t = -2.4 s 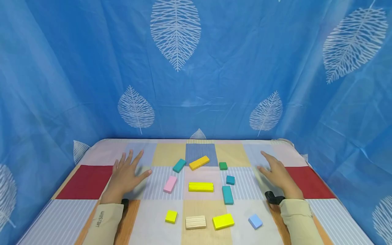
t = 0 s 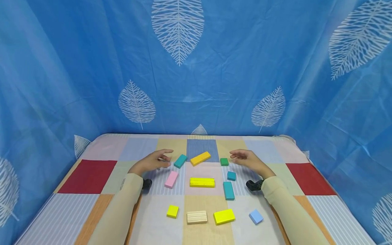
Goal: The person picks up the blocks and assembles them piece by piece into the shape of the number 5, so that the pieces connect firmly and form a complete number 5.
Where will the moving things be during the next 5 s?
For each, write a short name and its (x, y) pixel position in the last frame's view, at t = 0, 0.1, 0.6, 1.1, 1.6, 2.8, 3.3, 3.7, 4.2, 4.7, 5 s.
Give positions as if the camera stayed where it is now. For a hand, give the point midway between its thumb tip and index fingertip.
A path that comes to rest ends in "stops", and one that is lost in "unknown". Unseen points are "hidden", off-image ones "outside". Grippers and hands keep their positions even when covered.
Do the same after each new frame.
left hand: (172, 159) (173, 158) (177, 158) (180, 160) stops
right hand: (233, 157) (232, 158) (228, 156) (223, 155) (220, 154) (207, 155) (208, 157) (210, 158) stops

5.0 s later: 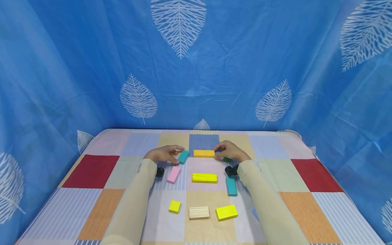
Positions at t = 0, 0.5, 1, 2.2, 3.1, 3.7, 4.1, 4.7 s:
right hand: (215, 155) (215, 154) (215, 154) (215, 154) (215, 154) (224, 147) (229, 147) (234, 156)

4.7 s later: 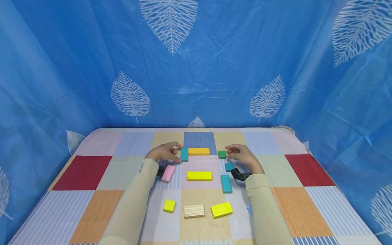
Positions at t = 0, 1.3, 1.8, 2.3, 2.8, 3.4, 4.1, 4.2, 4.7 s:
small green square block: (222, 154) (217, 152) (214, 152) stops
left hand: (182, 156) (183, 156) (183, 156) (183, 156) (182, 155) (179, 154) (174, 162) (173, 164) (167, 173)
right hand: (228, 153) (221, 153) (218, 151) (217, 151) (217, 151) (217, 148) (215, 152) (215, 153) (213, 162)

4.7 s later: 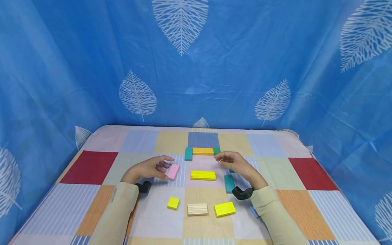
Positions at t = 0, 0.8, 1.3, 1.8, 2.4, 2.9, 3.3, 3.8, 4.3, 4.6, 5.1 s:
pink rectangular block: (173, 171) (173, 172) (174, 172) (179, 171) (182, 170) (185, 168) (186, 167) stops
left hand: (172, 171) (170, 173) (171, 172) (176, 173) (180, 171) (182, 170) (184, 169) stops
right hand: (218, 162) (216, 177) (216, 177) (217, 175) (218, 174) (217, 173) (218, 173) (217, 173) (216, 171) (216, 170) (215, 168)

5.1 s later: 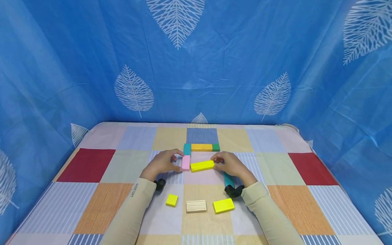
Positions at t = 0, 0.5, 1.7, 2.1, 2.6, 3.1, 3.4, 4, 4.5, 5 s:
small teal square block: hidden hidden hidden (233, 166) (233, 166) (233, 166) (233, 165) (229, 165) (224, 165) (220, 166)
left hand: (184, 164) (184, 164) (184, 164) (183, 162) (180, 173) (175, 197) (171, 201) stops
right hand: (214, 164) (214, 164) (214, 165) (220, 158) (233, 157) (237, 163) (238, 166) (235, 166) (229, 166) (226, 167)

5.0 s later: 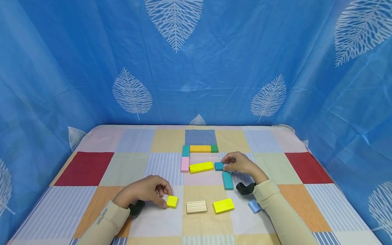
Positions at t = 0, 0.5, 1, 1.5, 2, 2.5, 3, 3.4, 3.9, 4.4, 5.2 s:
teal rectangular block: (228, 180) (228, 180) (228, 180) (228, 180) (228, 180) (228, 180) (228, 180) (228, 182) (225, 181) (222, 179) (219, 179)
right hand: (224, 167) (224, 168) (223, 170) (223, 169) (223, 167) (230, 171) (235, 181) (234, 184) (231, 184) (228, 182) (226, 182)

